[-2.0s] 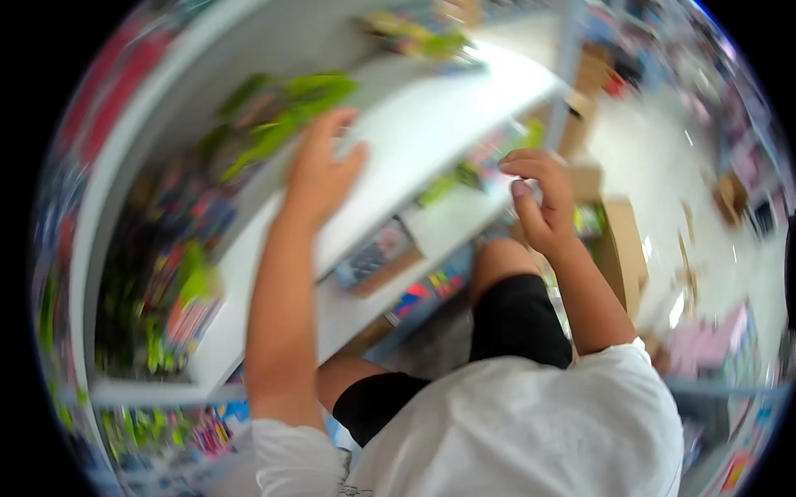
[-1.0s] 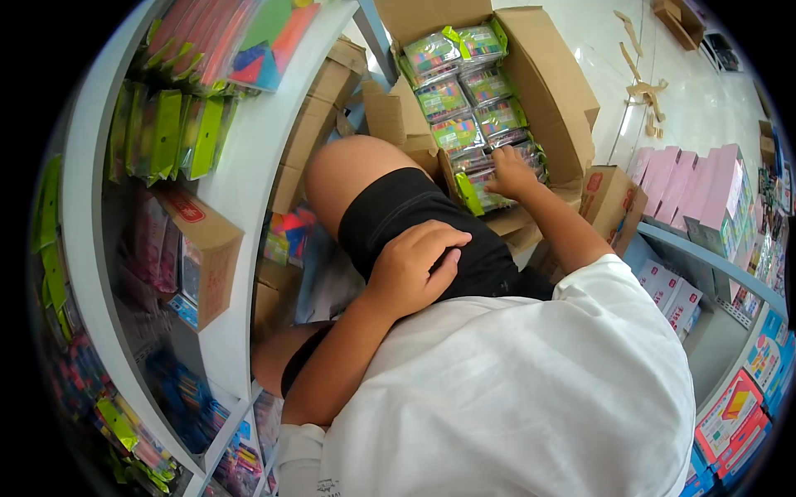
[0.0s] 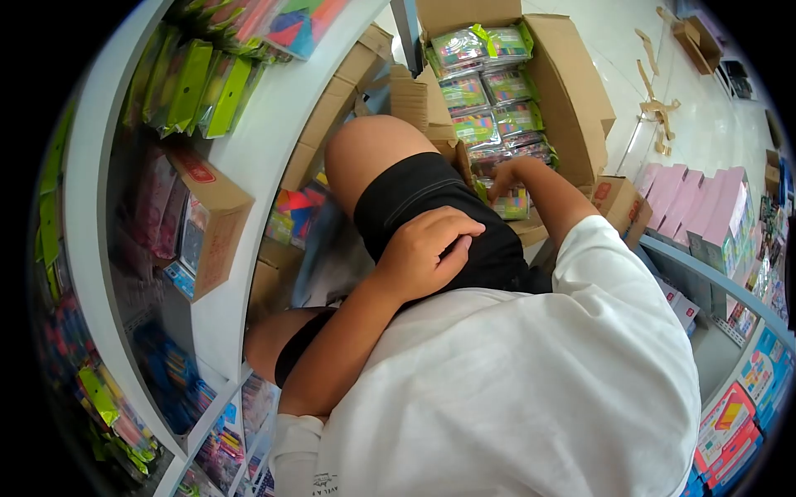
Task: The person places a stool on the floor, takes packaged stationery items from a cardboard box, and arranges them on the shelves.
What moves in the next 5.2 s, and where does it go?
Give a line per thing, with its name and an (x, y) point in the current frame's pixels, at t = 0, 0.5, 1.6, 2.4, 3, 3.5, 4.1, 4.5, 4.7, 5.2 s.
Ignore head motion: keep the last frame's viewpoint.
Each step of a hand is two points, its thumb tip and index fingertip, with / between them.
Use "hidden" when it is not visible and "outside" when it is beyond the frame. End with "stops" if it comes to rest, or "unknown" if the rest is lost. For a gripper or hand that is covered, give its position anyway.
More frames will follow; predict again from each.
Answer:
stack of green-topped stationery packs: (505, 196) (498, 196) (316, 361) (224, 408) outside outside hidden hidden hidden hidden
left hand: (466, 238)/(477, 228) (459, 237)/(471, 228) (386, 287)/(322, 197) (256, 364)/(240, 291) outside/(153, 426) outside/(113, 467) unknown
right hand: (493, 208)/(493, 189) (491, 209)/(490, 194) (410, 183)/(381, 176) (280, 376)/(254, 264) outside/(122, 412) unknown

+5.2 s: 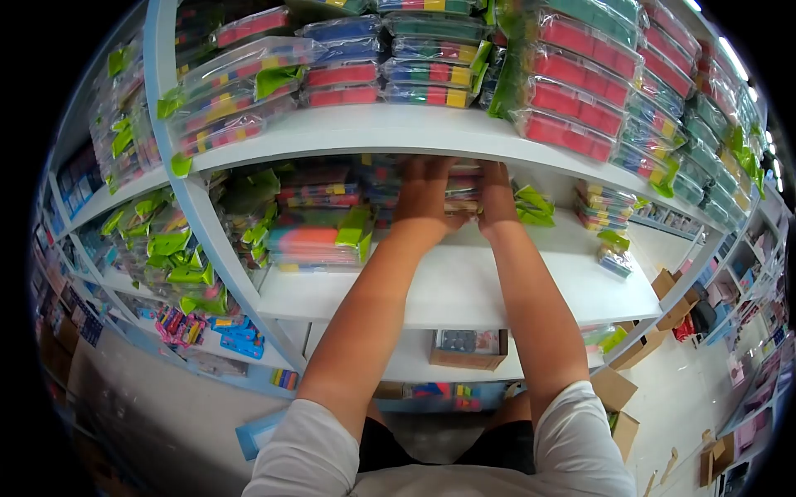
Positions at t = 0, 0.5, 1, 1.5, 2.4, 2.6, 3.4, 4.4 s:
stack of green-topped stationery packs: (461, 189) (464, 187) (461, 179) (456, 168) (462, 159) (461, 161) (468, 151) hidden
left hand: (464, 214)/(455, 153) (464, 211)/(456, 152) (459, 205)/(453, 153) (450, 194)/(437, 147) (482, 188)/(473, 145) (486, 189)/(474, 147) (459, 185)/(467, 157) (545, 479)/(566, 475)
right hand: (486, 151)/(475, 149) (485, 155)/(490, 149) (486, 150)/(494, 145) (457, 149)/(462, 130) (473, 155)/(479, 143) (470, 159)/(479, 146) (530, 403)/(535, 388) (534, 471)/(550, 456)

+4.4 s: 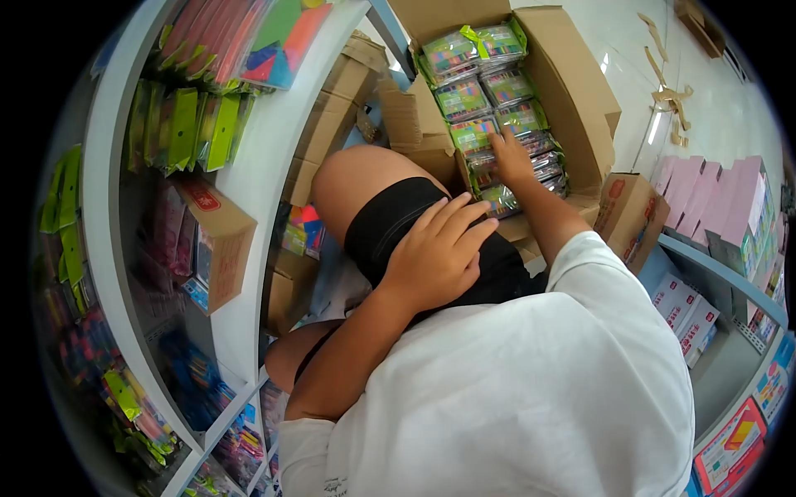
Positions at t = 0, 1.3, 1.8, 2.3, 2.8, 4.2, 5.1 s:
stack of green-topped stationery packs: (488, 169) (483, 159) (479, 163) (481, 178) (503, 171) (356, 273) (312, 272)
left hand: (473, 252)/(498, 224) (462, 239)/(473, 217) (459, 236)/(471, 216) (465, 236)/(478, 222) (449, 241)/(460, 222) (396, 306)/(377, 247) (332, 305)/(278, 239)
right hand: (495, 167)/(491, 136) (489, 172)/(482, 129) (484, 179)/(494, 137) (475, 195)/(494, 150) (505, 169)/(515, 138) (346, 292)/(344, 194) (354, 297)/(344, 205)

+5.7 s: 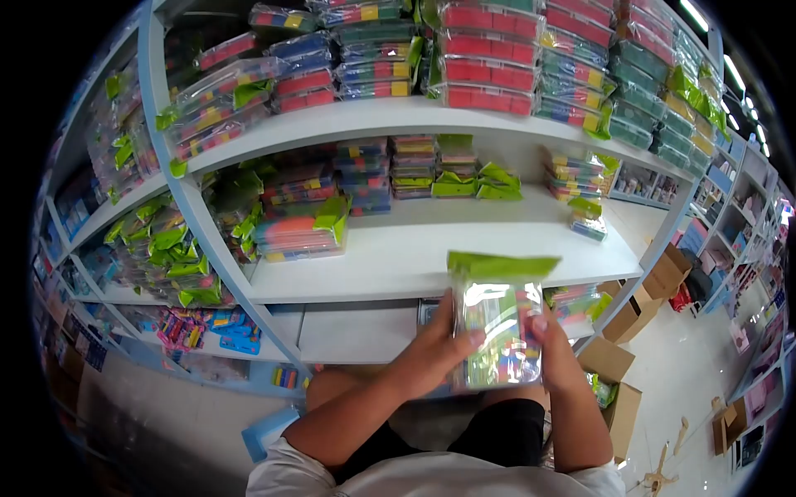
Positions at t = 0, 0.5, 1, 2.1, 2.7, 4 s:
stack of green-topped stationery packs: (500, 323) (479, 206) (490, 170) (473, 156) (464, 152) (464, 148)
left hand: (483, 330)/(475, 289) (446, 198)/(462, 199) (466, 135)/(467, 140) (458, 168)/(442, 139) (445, 156)/(434, 150) (466, 181)/(458, 136)
right hand: (531, 316)/(513, 287) (513, 186)/(486, 196) (519, 145)/(490, 152) (487, 141)/(486, 141) (488, 160)/(482, 132) (475, 141)/(494, 126)

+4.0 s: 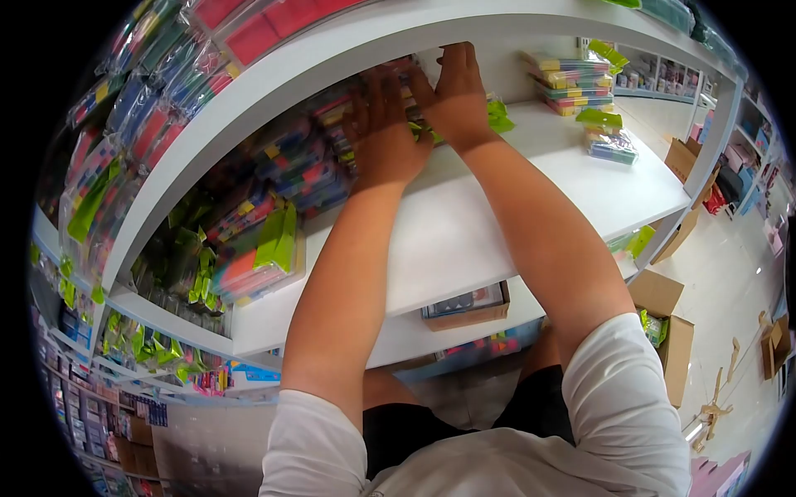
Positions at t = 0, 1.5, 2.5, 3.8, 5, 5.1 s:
stack of green-topped stationery packs: (404, 87) (398, 66) (404, 77) (412, 68) (397, 72) (397, 72)
left hand: (426, 127)/(390, 74) (423, 115)/(389, 56) (407, 55)/(394, 31) (423, 42)/(399, 25) (319, 87)/(286, 69) (320, 85)/(294, 70)
right hand: (415, 73)/(435, 43) (421, 109)/(444, 91) (612, 424)/(619, 415) stops

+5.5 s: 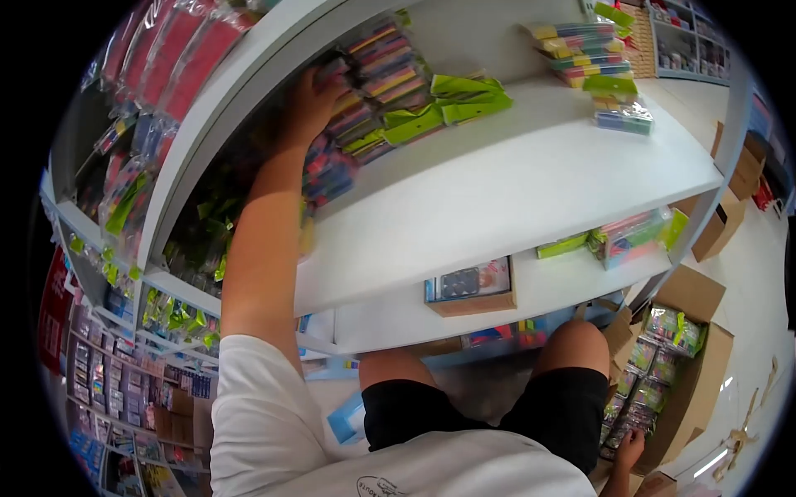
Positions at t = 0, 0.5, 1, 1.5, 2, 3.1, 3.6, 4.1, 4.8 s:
stack of green-topped stationery packs: (638, 420) (638, 420) (639, 419) (638, 417) (634, 419) (574, 396) (532, 374) (480, 281) (465, 74)
left hand: (341, 81)/(326, 73) (496, 251)/(516, 214) (602, 431)/(620, 423) (607, 424)/(619, 417) (609, 425)/(621, 419) (574, 381)/(582, 359) (518, 348)/(552, 334) (440, 240)/(509, 233) (455, 73)/(406, 52)
right hand: (631, 433)/(631, 433) (628, 423)/(634, 424) (629, 429)/(645, 406) (634, 430)/(640, 409) (632, 431)/(641, 406) (592, 382)/(585, 369) (580, 379)/(583, 330) (555, 272)/(539, 205) (495, 22)/(481, 32)

